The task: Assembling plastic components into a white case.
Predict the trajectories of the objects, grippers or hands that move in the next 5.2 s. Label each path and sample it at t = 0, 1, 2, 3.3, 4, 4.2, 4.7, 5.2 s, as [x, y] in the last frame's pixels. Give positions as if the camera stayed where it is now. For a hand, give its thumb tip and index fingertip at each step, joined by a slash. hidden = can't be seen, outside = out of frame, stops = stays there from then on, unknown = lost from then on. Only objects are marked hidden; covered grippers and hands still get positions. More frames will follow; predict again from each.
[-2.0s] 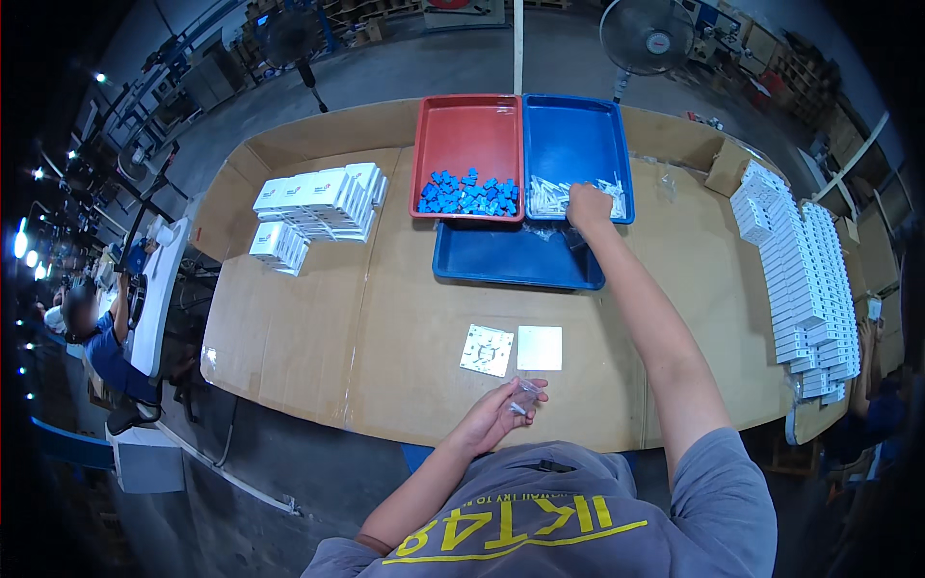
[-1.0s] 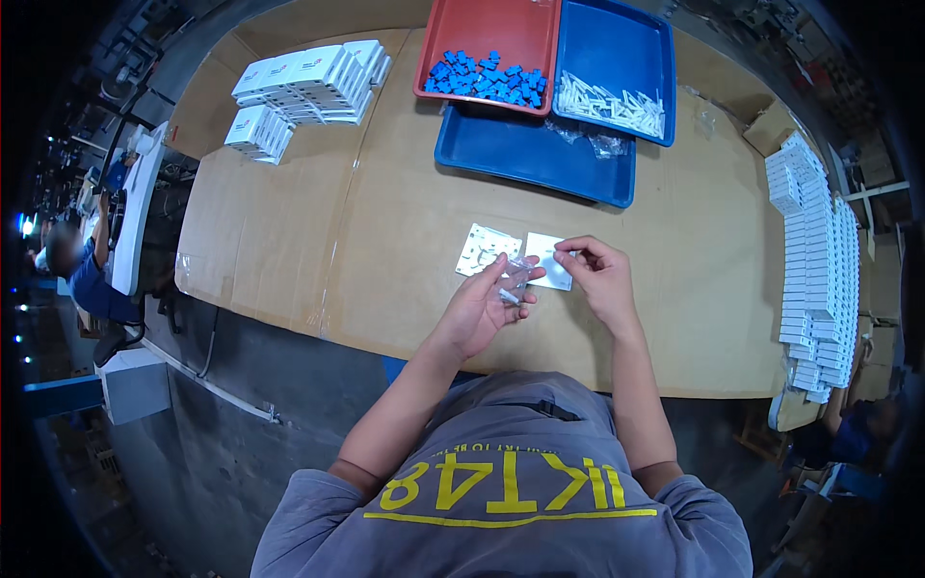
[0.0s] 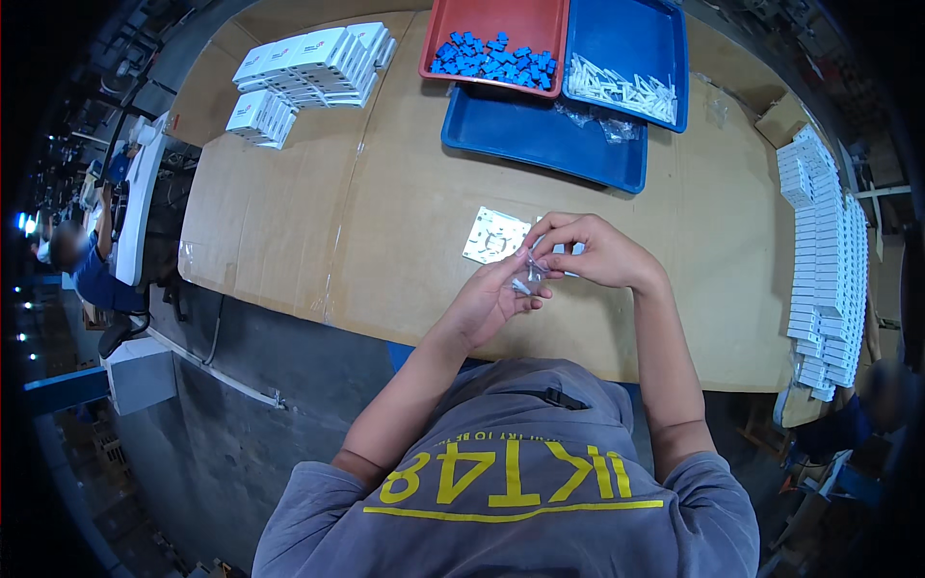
white plastic wall plug: hidden hidden [647, 105] [532, 255] [519, 264] hidden hidden hidden
left hand: [514, 247]/[545, 257] [521, 247]/[550, 248] [499, 263]/[534, 264] [495, 257]/[529, 262] [505, 259]/[533, 263] [509, 259]/[536, 261] [509, 262]/[535, 266] [500, 268]/[533, 272]
right hand: [545, 263]/[536, 260] [534, 246]/[525, 260] [655, 113]/[645, 101] [543, 252]/[540, 243] [534, 270]/[525, 270] [523, 275]/[520, 282] [535, 254]/[522, 257] [675, 110]/[674, 103]

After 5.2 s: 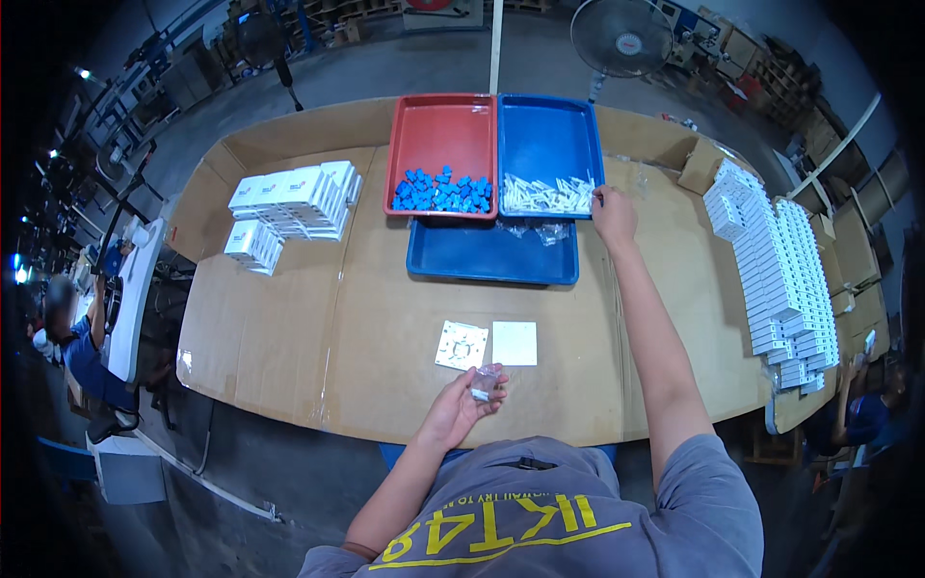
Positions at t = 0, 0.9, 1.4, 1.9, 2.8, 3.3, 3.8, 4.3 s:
small clear plastic bag: [483, 384] [486, 394] [488, 379] [496, 385] [493, 378] [486, 364] stops
white plastic wall plug: hidden [592, 160] [543, 314] [505, 371] hidden hidden hidden hidden
left hand: [468, 370]/[496, 369] [473, 377]/[502, 378] [470, 364]/[502, 363] [482, 370]/[510, 370] [487, 370]/[507, 377] [479, 360]/[486, 353] [472, 356]/[476, 349] [470, 356]/[471, 350]
right hand: [597, 200]/[596, 194] [591, 165]/[585, 159] [558, 318]/[555, 312] [519, 365]/[518, 363] [505, 377]/[498, 371] [494, 359]/[499, 335] [495, 357]/[494, 353] [498, 355]/[496, 350]

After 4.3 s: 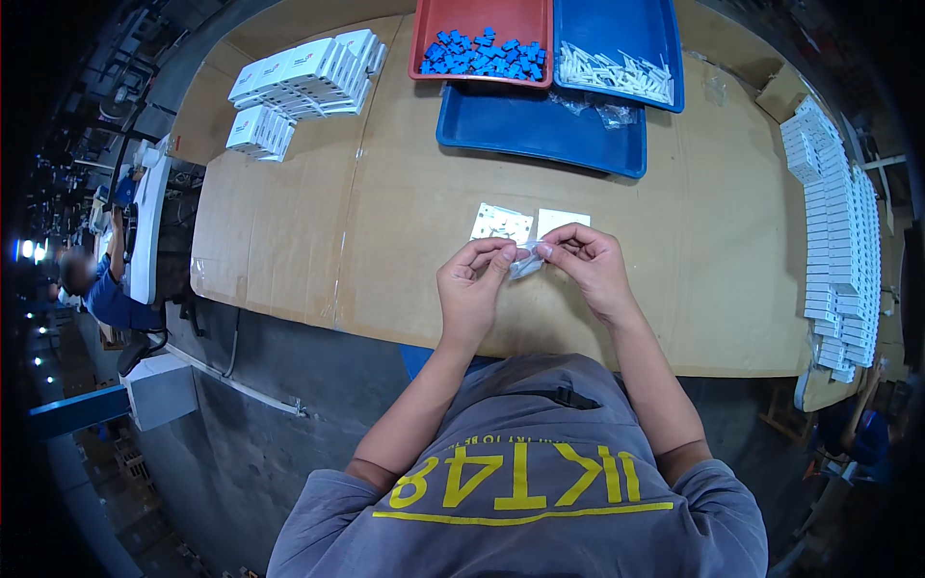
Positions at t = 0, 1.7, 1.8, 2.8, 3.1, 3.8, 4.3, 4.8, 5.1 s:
right hand: [544, 251]/[542, 245] [541, 252]/[539, 249] [540, 252]/[538, 249] [538, 256]/[534, 251] [537, 253]/[533, 248] [542, 251]/[541, 247] [543, 255]/[543, 253] [546, 256]/[537, 241] [532, 262]/[527, 228]

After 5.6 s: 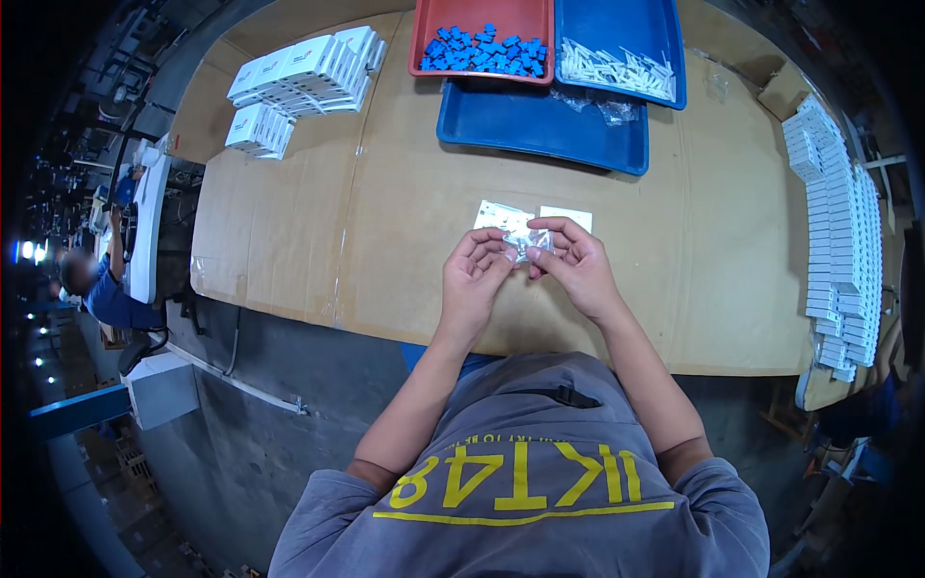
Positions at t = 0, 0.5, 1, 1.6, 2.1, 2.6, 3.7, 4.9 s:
small clear plastic bag: [526, 244] [526, 247] [521, 246] [519, 247] [522, 252] [527, 250] [502, 235] [501, 233]
left hand: [511, 254]/[507, 237] [515, 255]/[509, 232] [513, 253]/[510, 228] [509, 252]/[504, 225] [519, 258]/[513, 234] [520, 256]/[518, 228] [490, 239]/[487, 230] [488, 258]/[486, 237]
right hand: [531, 252]/[527, 230] [535, 256]/[530, 227] [536, 252]/[534, 221] [536, 251]/[533, 235] [539, 249]/[539, 248] [544, 243]/[545, 225] [518, 242]/[520, 236] [525, 240]/[526, 236]

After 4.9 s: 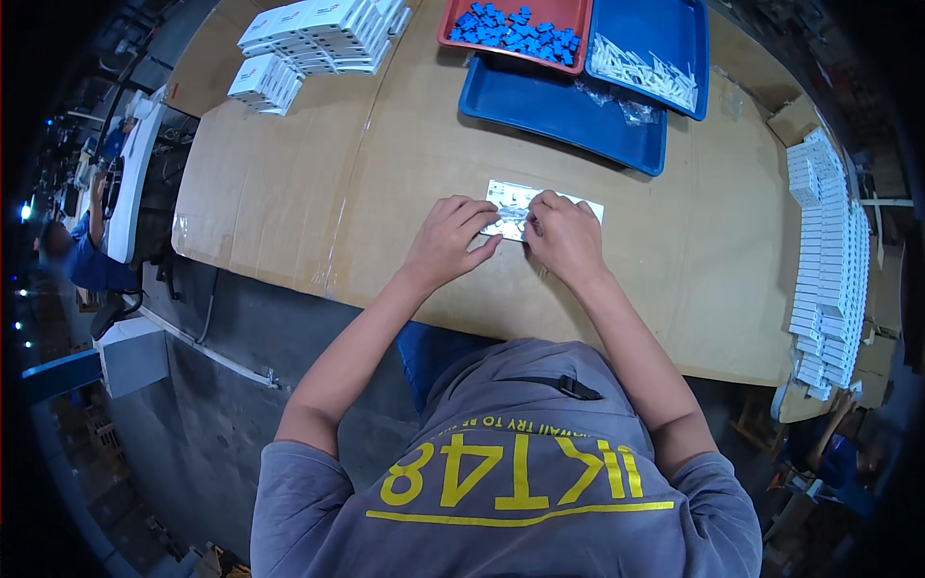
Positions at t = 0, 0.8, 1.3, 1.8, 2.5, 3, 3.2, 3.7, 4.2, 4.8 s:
left hand: [495, 238]/[496, 217] [501, 241]/[504, 217] [501, 244]/[500, 221] [503, 245]/[495, 194] [503, 246]/[505, 219] [502, 244]/[503, 222] [502, 245]/[500, 221] [502, 245]/[494, 187] stops
right hand: [534, 224]/[536, 221] [527, 231]/[525, 227] [564, 219]/[559, 208] [542, 232]/[544, 222] [542, 228]/[537, 222] [538, 227]/[538, 226] [541, 227]/[537, 225] [569, 181]/[563, 176] [536, 18]/[536, 10] [510, 3]/outside

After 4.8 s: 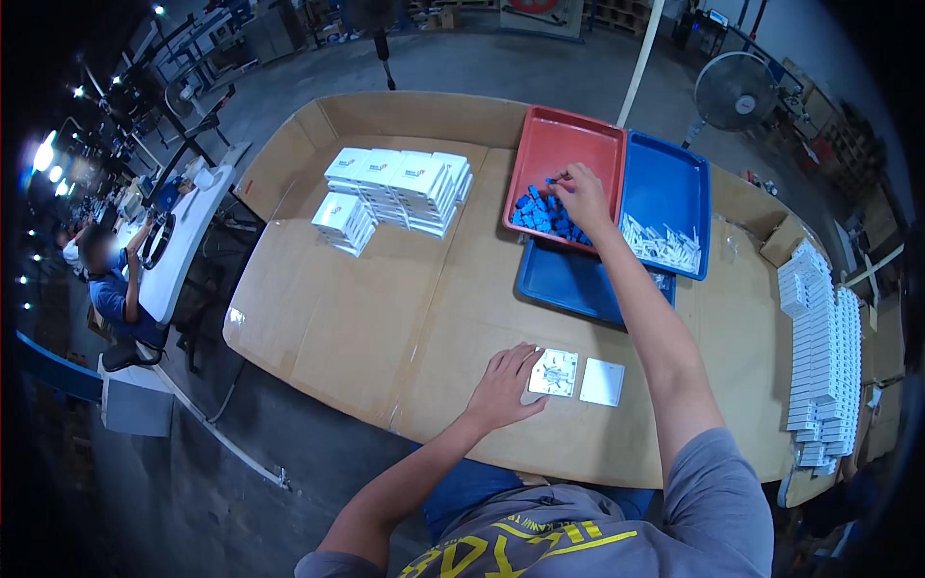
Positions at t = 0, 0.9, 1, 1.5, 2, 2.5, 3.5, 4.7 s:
small clear plastic bag: [554, 373] [554, 373] [554, 373] [554, 373] [554, 373] [554, 373] [554, 373] [517, 416]
white square case base: [554, 371] [554, 371] [554, 371] [554, 371] [545, 373] [543, 374] [539, 356] [519, 415]
white square case cover: [601, 381] [601, 381] [601, 381] [601, 381] [601, 381] [601, 381] [599, 380] [655, 397]
small blue plastic component: [551, 181] [668, 261] [650, 289] [679, 348] [547, 362] [540, 357] [551, 339] [537, 432]
left hand: [546, 396]/[540, 351] [538, 395]/[535, 352] [537, 394]/[534, 351] [536, 396]/[531, 353] [539, 394]/[533, 347] [542, 394]/[533, 347] [538, 387]/[526, 341] [489, 394]/[532, 391]
right hand: [556, 186]/[560, 179] [654, 277]/[673, 258] [643, 299]/[655, 274] [690, 355]/[679, 332] [549, 369]/[551, 354] [544, 362]/[542, 349] [592, 401]/[601, 370] [641, 406]/[650, 369]

